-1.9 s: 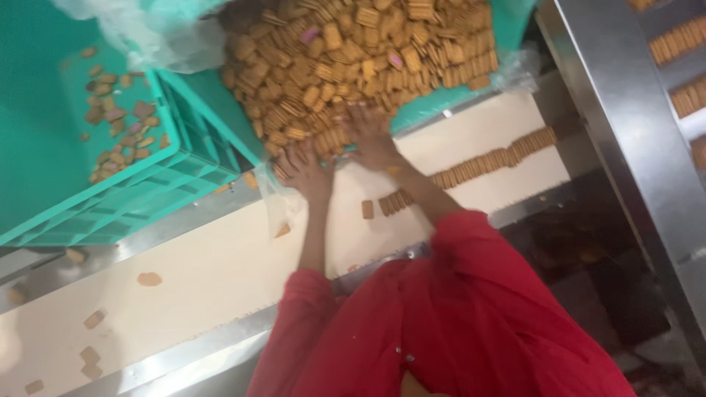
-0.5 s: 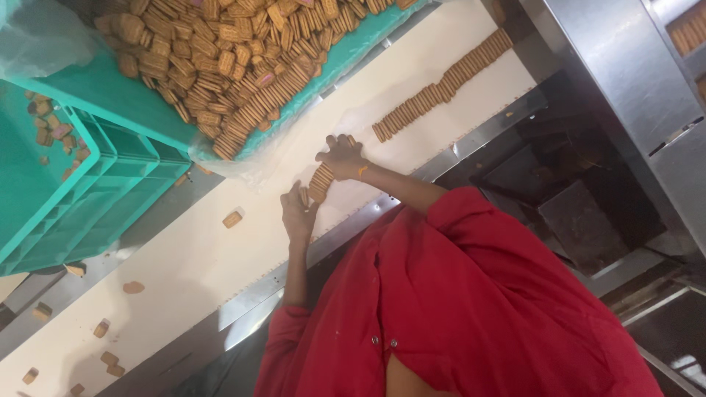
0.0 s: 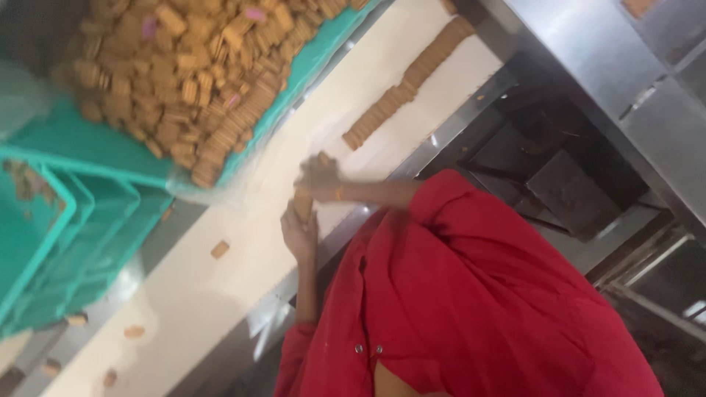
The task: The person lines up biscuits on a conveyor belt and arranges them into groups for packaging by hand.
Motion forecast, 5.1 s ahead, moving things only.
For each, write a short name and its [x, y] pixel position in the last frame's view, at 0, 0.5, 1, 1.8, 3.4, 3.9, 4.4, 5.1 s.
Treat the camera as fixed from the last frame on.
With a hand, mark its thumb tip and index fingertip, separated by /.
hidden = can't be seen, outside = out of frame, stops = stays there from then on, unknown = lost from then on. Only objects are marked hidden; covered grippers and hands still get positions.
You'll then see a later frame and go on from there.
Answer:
stack of brown biscuits: [308, 193] [445, 117] outside outside hidden hidden hidden hidden
stack of brown biscuits: [370, 121] [370, 121] [370, 121] [370, 121] [699, 61] outside hidden hidden
stack of brown biscuits: hidden hidden hidden hidden [405, 164] [405, 164] [405, 164] [397, 190]
left hand: [315, 212]/[290, 200] [414, 138]/[400, 114] [618, 16]/outside [509, 89]/[518, 74] outside [538, 118]/[540, 108] [378, 217]/[362, 211] [406, 206]/[388, 191]
right hand: [312, 192]/[299, 186] [427, 115]/[418, 96] [629, 4]/outside [494, 26]/[491, 11] outside outside unknown

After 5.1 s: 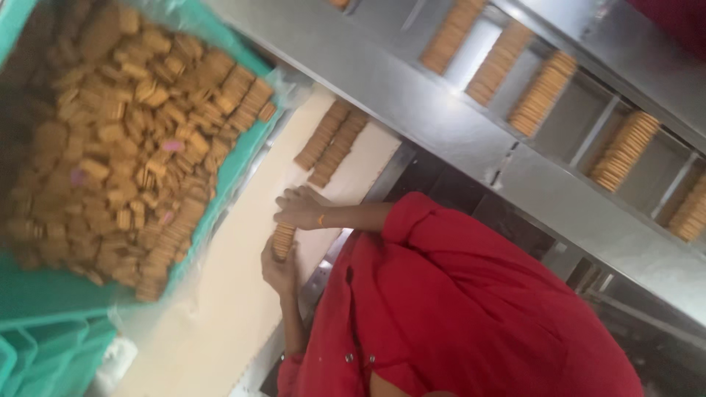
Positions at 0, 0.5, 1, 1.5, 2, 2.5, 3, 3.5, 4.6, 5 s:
stack of brown biscuits: [286, 234] [476, 126] [541, 61] [465, 45] hidden hidden hidden hidden hidden hidden
stack of brown biscuits: [334, 158] [334, 158] [334, 158] [334, 158] [347, 208] [356, 165] [458, 39] hidden hidden hidden
left hand: [293, 246]/[271, 235] [470, 150]/[468, 117] [519, 103]/[522, 93] [354, 228]/[342, 218] [337, 241]/[318, 224] [373, 190]/[352, 175] [451, 62]/[445, 52] [398, 240]/[367, 245] outside outside
right hand: [292, 221]/[282, 220] [492, 129]/[483, 100] [570, 53]/[564, 31] [407, 194]/[391, 185] [364, 192]/[352, 183] [385, 154]/[372, 142] [512, 14]/outside [383, 239]/[367, 233] outside outside

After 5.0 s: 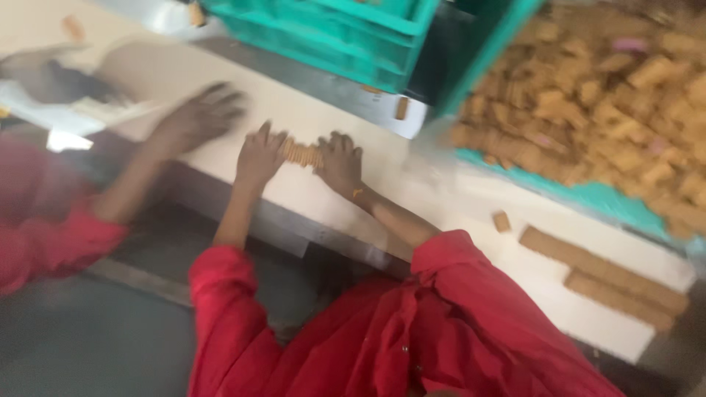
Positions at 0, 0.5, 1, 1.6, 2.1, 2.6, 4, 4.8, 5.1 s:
stack of brown biscuits: [302, 154] [460, 214] [487, 244] outside outside hidden hidden hidden hidden
stack of brown biscuits: hidden [544, 216] [544, 216] [544, 216] [544, 216] [544, 216] [444, 229] [432, 240] [505, 268]
left hand: [287, 154]/[286, 133] [439, 226]/[441, 195] [473, 253]/[486, 231] outside outside [420, 253]/[418, 246] [437, 255]/[434, 227] [424, 259]/[415, 232] [494, 272]/[495, 252]
right hand: [320, 173]/[325, 139] [478, 224]/[482, 202] [486, 241]/[489, 231] outside outside [545, 332]/[540, 319] [468, 226]/[464, 211] [429, 236]/[424, 218] [506, 266]/[503, 254]

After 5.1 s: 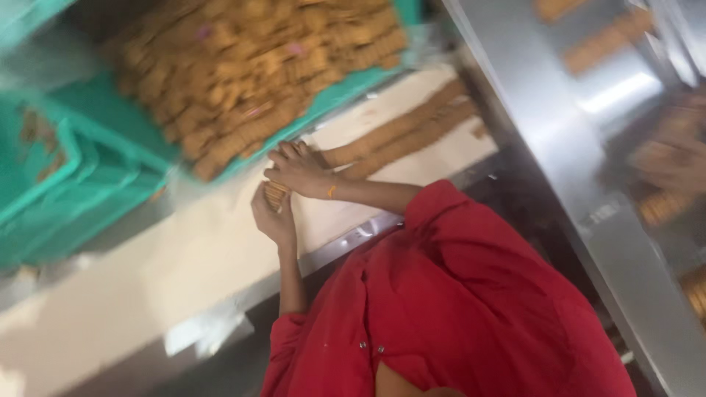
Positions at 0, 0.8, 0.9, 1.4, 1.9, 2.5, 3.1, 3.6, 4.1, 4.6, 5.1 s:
stack of brown biscuits: [282, 185] [601, 37] [601, 37] hidden hidden hidden hidden hidden hidden hidden hidden
stack of brown biscuits: [373, 163] [373, 163] [373, 163] [321, 235] [334, 240] [574, 185] outside hidden hidden hidden hidden
stack of brown biscuits: [347, 153] [347, 153] [347, 153] [347, 153] [347, 153] [347, 153] [347, 153] [316, 253] [309, 271] [558, 204] outside
left hand: [292, 194]/[267, 185] [535, 102]/[539, 79] [479, 126]/[481, 107] [308, 265]/[286, 249] [323, 266]/[314, 245] [560, 207]/[576, 176] [597, 237]/[605, 219] [286, 276]/[280, 258] [313, 295]/[293, 284] [557, 245]/[563, 216] outside
right hand: [285, 183]/[276, 179] outside outside [362, 239]/[347, 228] [351, 242]/[337, 230] [572, 203]/[593, 171] outside [344, 269]/[331, 258] [314, 269]/[309, 265] [579, 224]/[582, 196] outside

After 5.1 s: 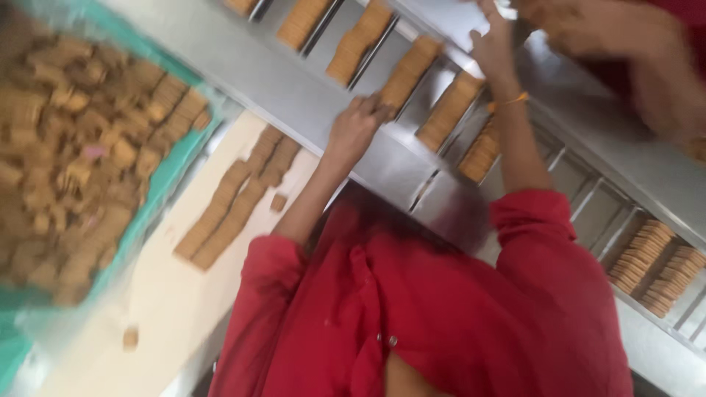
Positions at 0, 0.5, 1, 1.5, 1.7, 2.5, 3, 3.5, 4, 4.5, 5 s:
stack of brown biscuits: [408, 75] [372, 94] hidden hidden hidden hidden hidden hidden hidden hidden hidden
stack of brown biscuits: [217, 243] [217, 243] [207, 285] [205, 293] [236, 234] [428, 120] hidden hidden hidden hidden hidden
stack of brown biscuits: [200, 232] [200, 232] [200, 232] [200, 232] [200, 232] [200, 232] [200, 232] [198, 306] [188, 313] [306, 206] [520, 264]
single brown biscuit: [130, 339] [130, 339] [130, 339] [130, 339] [130, 339] [130, 339] [130, 339] outside hidden hidden hidden
left hand: [384, 114]/[388, 104] [222, 235]/[204, 228] [183, 313]/[164, 312] [193, 310]/[170, 301] [228, 258]/[202, 242] [403, 172]/[406, 154] [214, 299]/[200, 298] outside [177, 360]/[141, 359] [306, 258]/[286, 241] [511, 284]/[533, 279]
right hand: [450, 34]/[451, 9] [286, 187]/[280, 188] [208, 275]/[202, 272] [197, 293]/[188, 288] [242, 234]/[221, 227] [449, 111]/[436, 98] [258, 279]/[240, 275] [199, 319]/[172, 317] [188, 327]/[162, 321] [317, 233]/[302, 217] [542, 302]/[546, 267]

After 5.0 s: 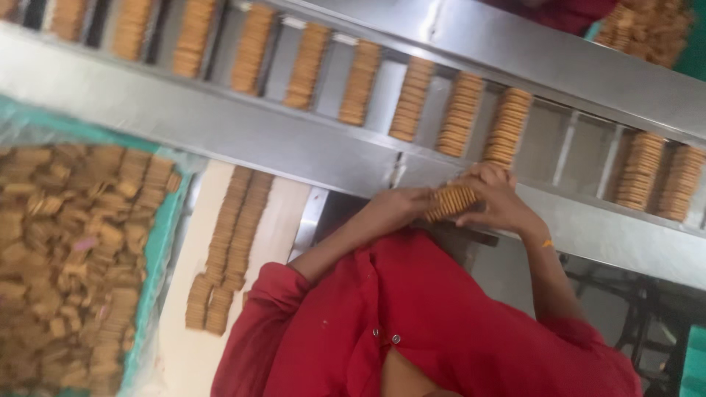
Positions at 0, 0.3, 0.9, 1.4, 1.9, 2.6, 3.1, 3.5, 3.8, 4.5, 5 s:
stack of brown biscuits: [452, 200] [490, 190] [466, 123] hidden hidden hidden hidden hidden hidden hidden hidden
stack of brown biscuits: [218, 310] [218, 310] [218, 310] [218, 310] [200, 348] [243, 270] [475, 176] [480, 127] hidden hidden hidden
stack of brown biscuits: [199, 302] [199, 302] [199, 302] [199, 302] [199, 302] [199, 302] [199, 302] [199, 302] [199, 302] [223, 386] [223, 351]
left hand: [421, 210]/[436, 197] [473, 217]/[480, 211] [374, 217]/[381, 206] [214, 357]/[181, 368] [205, 372]/[176, 373] [252, 282]/[222, 274] [476, 199]/[473, 174] [455, 179]/[454, 171] [309, 290]/[300, 280] outside [227, 386]/[198, 390]
right hand: [458, 219]/[452, 184] [503, 178]/[486, 175] [463, 174]/[446, 156] [230, 301]/[212, 301] [219, 330]/[204, 325] [257, 264]/[243, 255] [487, 178]/[474, 151] [478, 165]/[468, 140] [367, 258]/[354, 252] [214, 387]/[191, 393] [222, 366]/[205, 369]

